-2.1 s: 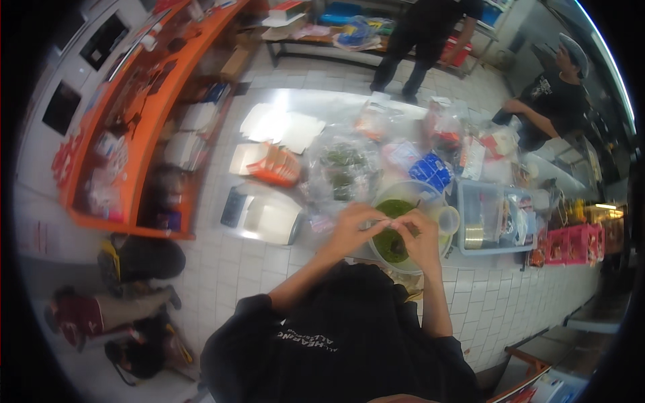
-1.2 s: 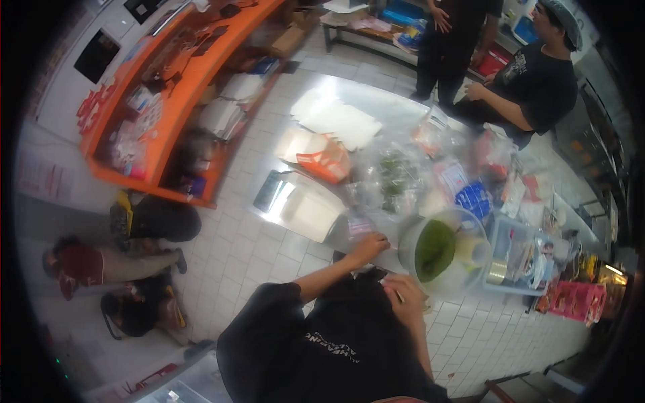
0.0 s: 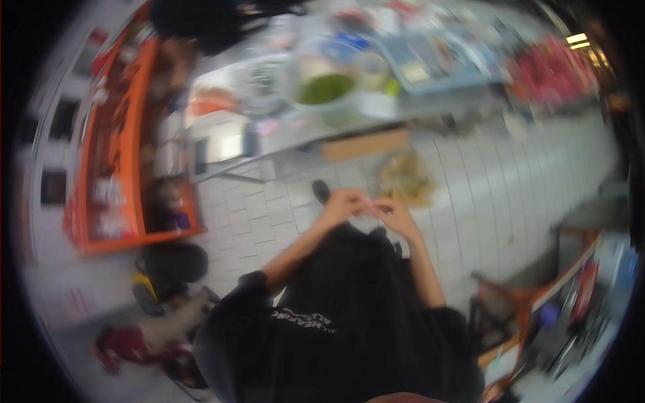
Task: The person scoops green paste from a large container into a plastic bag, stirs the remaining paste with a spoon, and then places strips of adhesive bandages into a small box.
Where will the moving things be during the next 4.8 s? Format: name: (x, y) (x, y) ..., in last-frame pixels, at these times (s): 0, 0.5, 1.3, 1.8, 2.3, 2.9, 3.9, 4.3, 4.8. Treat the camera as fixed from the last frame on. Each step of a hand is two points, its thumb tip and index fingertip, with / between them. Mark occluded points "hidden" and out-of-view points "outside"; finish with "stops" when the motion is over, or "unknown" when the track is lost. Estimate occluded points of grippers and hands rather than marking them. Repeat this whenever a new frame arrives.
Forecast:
black long-handled spoon: hidden hidden hidden hidden (358, 115) (336, 106) (359, 88) (357, 86) (339, 110)
small clear zip bag: (369, 210) (388, 251) (388, 254) (334, 212) (266, 158) (257, 130) (298, 72) (314, 69) (304, 64)
left hand: (367, 203)/(367, 205) (394, 246)/(387, 245) (394, 240)/(392, 240) (342, 223)/(345, 206) (267, 162)/(274, 147) (259, 131)/(266, 120) (303, 77)/(299, 61) (320, 73)/(317, 56) (294, 54)/(308, 46)
right hand: (371, 210)/(370, 209) (392, 248)/(387, 254) (391, 260)/(391, 252) (370, 187)/(373, 184) (341, 89)/(346, 90) (334, 90)/(335, 90) (358, 66)/(357, 67) (357, 58)/(353, 58) (343, 53)/(343, 50)

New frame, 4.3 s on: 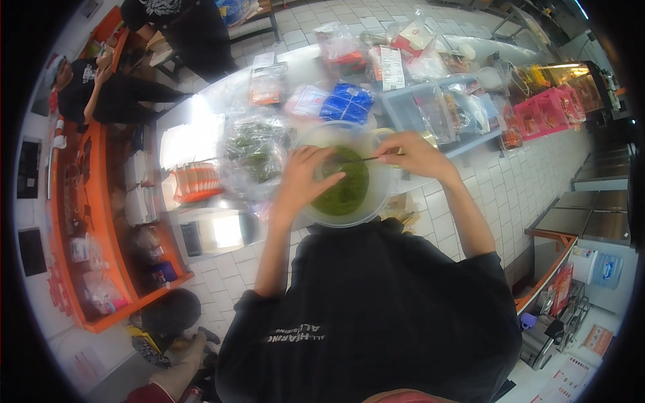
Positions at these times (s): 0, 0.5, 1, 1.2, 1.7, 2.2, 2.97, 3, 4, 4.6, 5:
black long-handled spoon: (363, 159) (344, 188) (344, 188) (344, 188) (344, 188) (344, 188) (344, 188) (344, 188) hidden hidden hidden
small clear zip bag: (330, 167) (324, 172) (324, 165) (322, 164) (310, 178) hidden hidden hidden hidden hidden hidden
small clear zip bag: hidden hidden hidden hidden hidden hidden (284, 205) (282, 206) (278, 218) (274, 197) (286, 206)
left hand: (338, 174)/(332, 148) (313, 164)/(321, 134) (329, 169)/(329, 162) (320, 168)/(319, 162) (308, 180)/(306, 174) (300, 205)/(298, 203) (286, 197)/(285, 197) (285, 198)/(285, 198) (278, 219)/(282, 219) (258, 198)/(249, 193) (290, 216)/(283, 193)
right hand: (384, 158)/(378, 155) (378, 167)/(377, 162) (339, 163)/(339, 157) (331, 164)/(334, 159) (318, 174)/(319, 172) (292, 204)/(277, 187) (305, 207)/(299, 201) (303, 210)/(296, 204) (276, 219)/(278, 214) (286, 192)/(290, 192) (295, 216)/(289, 200)

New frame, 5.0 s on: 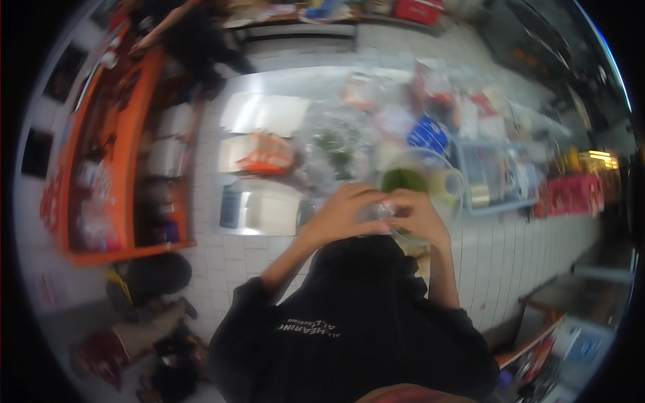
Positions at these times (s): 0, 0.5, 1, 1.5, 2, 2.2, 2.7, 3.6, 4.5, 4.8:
black long-handled spoon: hidden (404, 215) (402, 218) (400, 220) (386, 207) (396, 221) (423, 196) (426, 197) (424, 211) (424, 211)
small clear zip bag: (381, 211) (382, 220) (393, 175) (389, 139) (382, 205) (375, 205) (384, 194) (404, 190) (429, 193) (424, 193)
left hand: (384, 220)/(384, 197) (388, 235)/(392, 205) (409, 181)/(404, 160) (400, 142)/(395, 124) (390, 214)/(386, 190) (383, 213)/(379, 188) (393, 204)/(390, 180) (406, 199)/(407, 176) (424, 187)/(431, 178) (425, 193)/(424, 185)
right hand: (385, 222)/(383, 206) (407, 202)/(405, 199) (399, 203)/(400, 201) (419, 211)/(420, 213) (407, 213)/(404, 207) (413, 220)/(409, 219) (445, 200)/(439, 200) (454, 204)/(450, 203) (443, 192)/(445, 185) (436, 191)/(437, 187)

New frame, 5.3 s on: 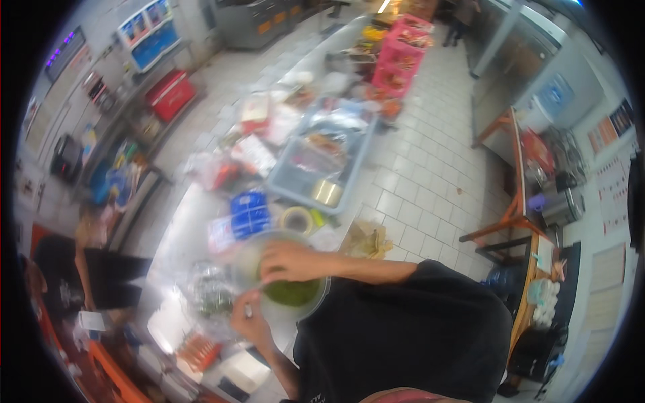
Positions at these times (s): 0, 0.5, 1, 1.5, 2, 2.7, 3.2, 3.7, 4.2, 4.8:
black long-handled spoon: (304, 262) (304, 262) (304, 262) (304, 262) (304, 262) (304, 262) (304, 262) (304, 262) (295, 273) (281, 270)
small clear zip bag: (257, 292) (264, 293) (262, 208) hidden hidden hidden hidden hidden hidden hidden
small clear zip bag: hidden hidden hidden hidden (263, 333) (263, 327) (270, 303) (275, 302) (245, 337) (250, 340)
left hand: (253, 294)/(252, 292) (259, 292)/(256, 289) (262, 319)/(260, 319) (293, 315)/(287, 311) (265, 328)/(257, 329) (266, 322)/(267, 325) (270, 304)/(270, 309) (267, 294)/(265, 292) (251, 331)/(232, 319) (247, 348)/(237, 331)
right hand: (269, 283)/(270, 278) (267, 290)/(266, 284) (268, 223)/(262, 208) (285, 319)/(277, 315) (281, 307)/(275, 303) (265, 318)/(263, 313) (272, 296)/(275, 292) (282, 295)/(279, 288) (260, 279)/(264, 279) (289, 268)/(289, 267)

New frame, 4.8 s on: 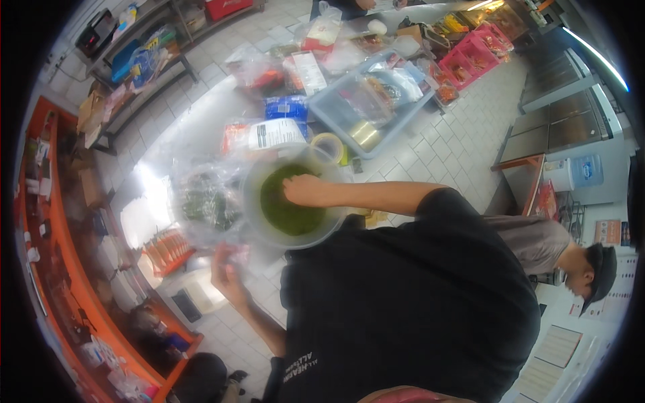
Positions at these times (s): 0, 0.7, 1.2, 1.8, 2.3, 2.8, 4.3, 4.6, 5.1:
black long-handled spoon: (284, 195) (293, 201) (304, 214) (301, 208) (289, 204) (291, 194) (286, 208) stops
small clear zip bag: (235, 257) (232, 238) (234, 243) (239, 239) (240, 242) (244, 238) (273, 205) (274, 200) (276, 210)
left hand: (229, 264)/(222, 243) (242, 241)/(226, 221) (243, 241)/(230, 222) (248, 237)/(235, 219) (250, 240)/(235, 223) (255, 235)/(239, 217) (258, 207)/(273, 181) (285, 201)/(280, 190) (268, 209)/(265, 204)
right hand: (297, 195)/(298, 194) (305, 196)/(305, 202) (308, 211)/(309, 209) (312, 202)/(311, 200) (303, 197)/(303, 203) (301, 186)/(303, 191) (298, 195)/(297, 187) (283, 194)/(282, 187) (276, 201)/(277, 196)

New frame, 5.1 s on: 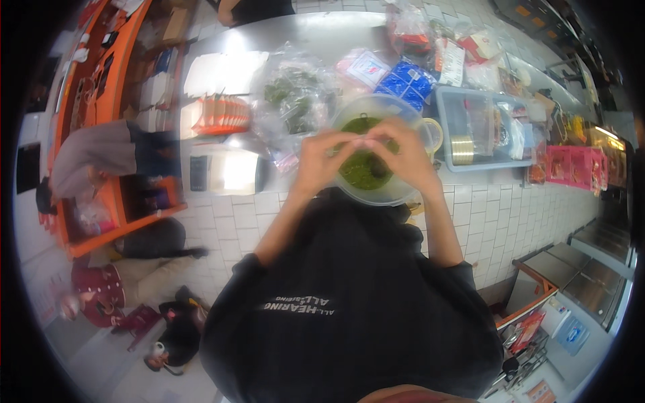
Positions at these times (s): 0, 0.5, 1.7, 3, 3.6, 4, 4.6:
black long-handled spoon: (373, 153) (373, 153) (373, 153) (373, 153) (373, 153) (367, 145) (385, 160)
small clear zip bag: (363, 149) (389, 64) hidden hidden hidden hidden hidden
small clear zip bag: hidden hidden (330, 147) (323, 154) (324, 152) (296, 135) (293, 148)
left hand: (355, 143)/(355, 136) (328, 152)/(326, 146) (322, 157)/(324, 150) (321, 165)/(314, 167) (323, 139)/(322, 129) (310, 140)/(308, 118) (296, 156)/(301, 133)
right hand: (370, 142)/(373, 138) (371, 107)/(381, 81) (328, 148)/(336, 144) (326, 160)/(335, 163) (336, 155)/(330, 144) (356, 122)/(356, 122) (398, 154)/(399, 155)

